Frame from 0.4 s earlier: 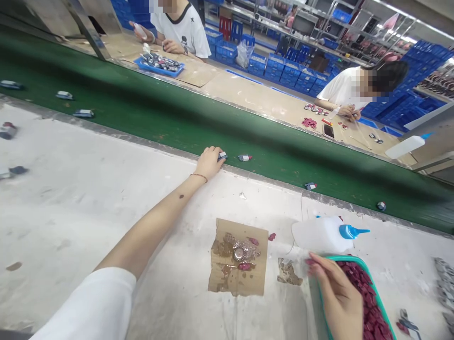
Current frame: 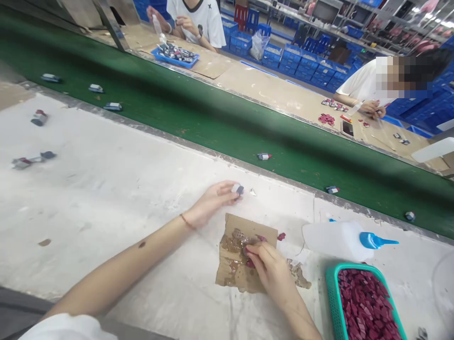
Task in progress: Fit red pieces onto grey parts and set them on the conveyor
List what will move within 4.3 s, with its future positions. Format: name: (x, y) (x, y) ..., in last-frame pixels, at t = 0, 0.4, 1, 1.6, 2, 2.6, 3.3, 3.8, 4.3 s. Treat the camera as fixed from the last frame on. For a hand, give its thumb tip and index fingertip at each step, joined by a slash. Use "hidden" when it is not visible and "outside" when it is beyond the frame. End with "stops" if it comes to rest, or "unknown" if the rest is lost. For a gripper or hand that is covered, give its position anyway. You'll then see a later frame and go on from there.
grey plastic part: (238, 190) (235, 216) (241, 233) (243, 242) (247, 247) (256, 223) (253, 156) (263, 159) (263, 159)
grey plastic part: (113, 107) (113, 107) (113, 107) (113, 107) (113, 107) (113, 107) (113, 107) (199, 135) (224, 185)
small red piece: (247, 248) (245, 247) (256, 242) (251, 241) (254, 245) (261, 218) (258, 154) (267, 156) (267, 156)
small red piece: hidden hidden hidden hidden hidden hidden hidden (285, 258) (249, 249)
left hand: (242, 192)/(239, 187) (244, 223)/(245, 220) (244, 242)/(252, 235) (248, 251)/(252, 246) (247, 256)/(254, 249) (240, 222)/(236, 216) (242, 159)/(244, 148) (200, 138)/(200, 134) (228, 188)/(228, 190)
right hand: (252, 252)/(243, 253) (249, 252)/(241, 254) (260, 246)/(257, 244) (256, 245)/(251, 244) (256, 253)/(244, 251) (368, 288)/(361, 280) (364, 290)/(353, 282) (286, 256)/(279, 259) (251, 251)/(246, 258)

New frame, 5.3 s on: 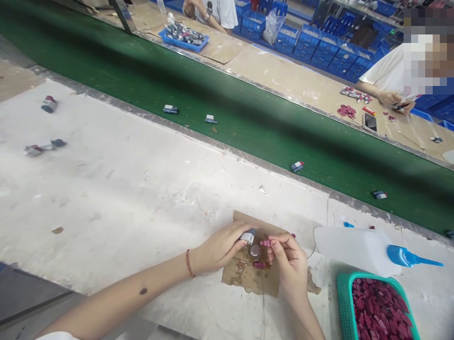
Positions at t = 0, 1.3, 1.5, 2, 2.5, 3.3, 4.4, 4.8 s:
grey plastic part: (248, 237) (295, 208) (290, 171) (299, 169) stops
grey plastic part: (211, 119) (211, 119) (211, 119) (258, 140) (267, 148) (250, 228) (256, 246) (253, 250)
small red piece: (265, 244) (298, 205) (294, 170) (301, 173) stops
small red piece: hidden hidden hidden hidden (396, 321) (254, 249) (261, 251) (262, 251)
left hand: (245, 240)/(257, 229) (253, 196)/(256, 186) (263, 166)/(264, 153) (252, 147)/(254, 138) (256, 147)/(263, 149) (252, 230)/(248, 221) (250, 246)/(264, 237) (252, 253)/(258, 249)
right hand: (273, 238)/(266, 242) (387, 302)/(376, 291) (384, 298)/(374, 292) (380, 294)/(372, 287) (405, 318)/(384, 311) (257, 248)/(254, 261) (268, 249)/(264, 252) (269, 244)/(266, 255)

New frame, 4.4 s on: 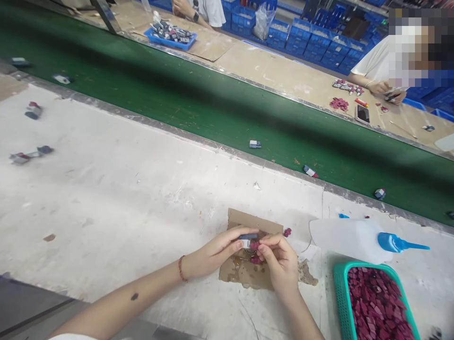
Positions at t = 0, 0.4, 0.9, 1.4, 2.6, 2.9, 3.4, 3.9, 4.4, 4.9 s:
grey plastic part: (247, 240) (245, 244) (246, 245) (245, 245) (242, 236) (243, 239) (243, 241) (244, 245) (242, 248) (150, 184)
small red piece: (255, 246) (257, 246) (255, 245) (255, 245) (252, 245) (251, 245) (249, 246) (255, 247) (250, 251) (155, 178)
left hand: (244, 241)/(259, 232) (247, 248)/(253, 244) (247, 248)/(253, 244) (247, 248)/(253, 244) (246, 237)/(245, 228) (248, 241)/(245, 234) (248, 243)/(247, 231) (252, 253)/(245, 240) (247, 254)/(251, 242) (165, 177)/(166, 164)
right hand: (262, 243)/(259, 247) (263, 238)/(262, 249) (260, 238)/(259, 253) (262, 238)/(260, 252) (259, 245)/(256, 247) (256, 247)/(253, 250) (256, 249)/(252, 252) (263, 241)/(260, 255) (258, 245)/(254, 257) (341, 298)/(329, 289)

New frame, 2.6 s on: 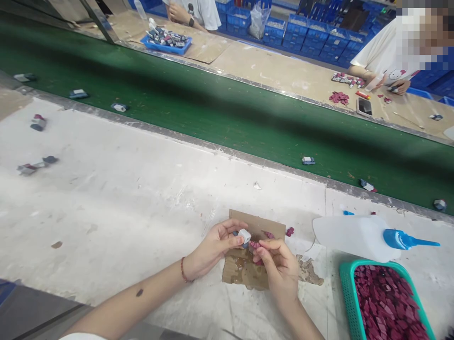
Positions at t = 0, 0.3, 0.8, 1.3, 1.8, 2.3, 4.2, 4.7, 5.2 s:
grey plastic part: (243, 237) (244, 240) (243, 242) (245, 245) (241, 249) (149, 188) hidden hidden (153, 187)
grey plastic part: (308, 161) (308, 161) (308, 161) (308, 161) (308, 161) (308, 161) (308, 161) outside (325, 181)
small red piece: (254, 246) (253, 246) (252, 247) (257, 248) (253, 251) (155, 182) hidden hidden (152, 178)
left hand: (246, 238)/(246, 229) (248, 242)/(246, 235) (248, 244)/(248, 232) (253, 254)/(246, 241) (248, 255)/(252, 243) (163, 181)/(164, 168) (400, 209)/(403, 201) (411, 211)/(420, 209) (331, 186)/(329, 176)
right hand: (260, 246)/(257, 248) (257, 247)/(254, 251) (257, 249)/(253, 253) (263, 241)/(261, 255) (259, 246)/(256, 258) (348, 298)/(335, 289) unknown

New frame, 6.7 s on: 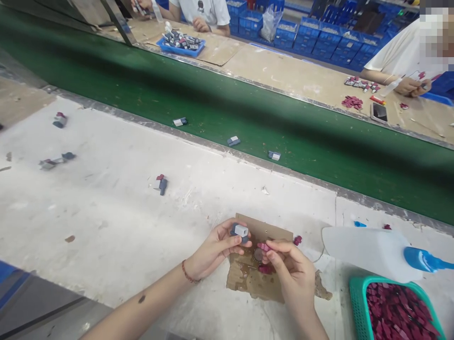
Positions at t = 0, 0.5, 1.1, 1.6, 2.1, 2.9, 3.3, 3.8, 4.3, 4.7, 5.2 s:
grey plastic part: (240, 232) (244, 244) (264, 243) (301, 158) (348, 178) stops
grey plastic part: (233, 141) (233, 141) (233, 141) (282, 157) (320, 169) (235, 203) stops
grey plastic part: (180, 122) (180, 122) (180, 122) (180, 122) (180, 122) (180, 122) (256, 149) (243, 215) (236, 239) (238, 246) (227, 236)
small red piece: (264, 247) (254, 246) (277, 247) (308, 158) (350, 174) (350, 174) (350, 174) (350, 174) (350, 174) (350, 174) hidden
small red piece: hidden hidden hidden hidden hidden hidden hidden hidden (381, 303) (338, 292) (257, 259)
left hand: (244, 238)/(245, 227) (250, 252)/(244, 240) (266, 247)/(262, 240) (288, 163)/(289, 154) (318, 175)/(325, 167) (263, 173)/(265, 162) (254, 152)/(255, 148) (244, 217)/(233, 205) (239, 237)/(233, 226) (244, 248)/(241, 235) (241, 245)/(241, 232)
right hand: (269, 250)/(263, 247) (260, 246)/(254, 245) (273, 246)/(264, 242) (296, 244)/(285, 237) (298, 247)/(284, 239) (338, 271)/(321, 262) (391, 328)/(374, 308) (372, 304)/(364, 299) (386, 309)/(375, 298) (342, 289)/(331, 281) (260, 255)/(260, 266)

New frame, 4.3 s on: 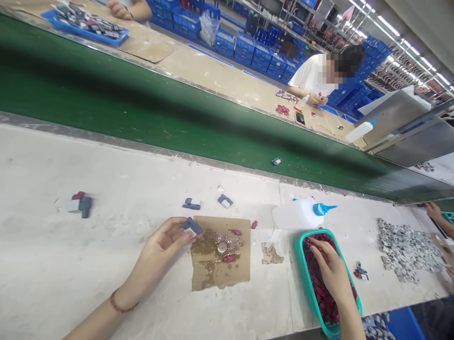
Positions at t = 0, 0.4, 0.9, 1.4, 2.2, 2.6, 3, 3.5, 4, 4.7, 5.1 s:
grey plastic part: (225, 201) (225, 201) (225, 201) (225, 201) (225, 201) (225, 201) (225, 201) (225, 200) (223, 208) (210, 229) (214, 237)
grey plastic part: (192, 228) (189, 228) (174, 222) (177, 225) (185, 241) (196, 242) (202, 175) (225, 152) stops
small red piece: (309, 244) (278, 243) (213, 241) (209, 239) (198, 240) (205, 241) (212, 174) (231, 151) stops
small red piece: hidden hidden hidden hidden hidden hidden hidden hidden (300, 252) (220, 244) (226, 240)
left hand: (196, 227)/(191, 223) (203, 237)/(200, 230) (200, 236)/(200, 227) (201, 240)/(205, 226) (205, 248)/(215, 244) (209, 254)/(214, 244) (204, 178)/(202, 170) (222, 201)/(229, 192) (223, 201)/(231, 205) (210, 233)/(210, 227) (209, 239)/(216, 234)
right hand: (311, 246)/(306, 243) (281, 240)/(277, 240) (221, 241)/(223, 250) (220, 240)/(218, 250) (215, 240)/(214, 247) (216, 249)/(211, 253) (310, 246)/(302, 243) (304, 244)/(299, 243) (303, 247)/(296, 244) (220, 242)/(219, 255) (227, 231)/(224, 244)

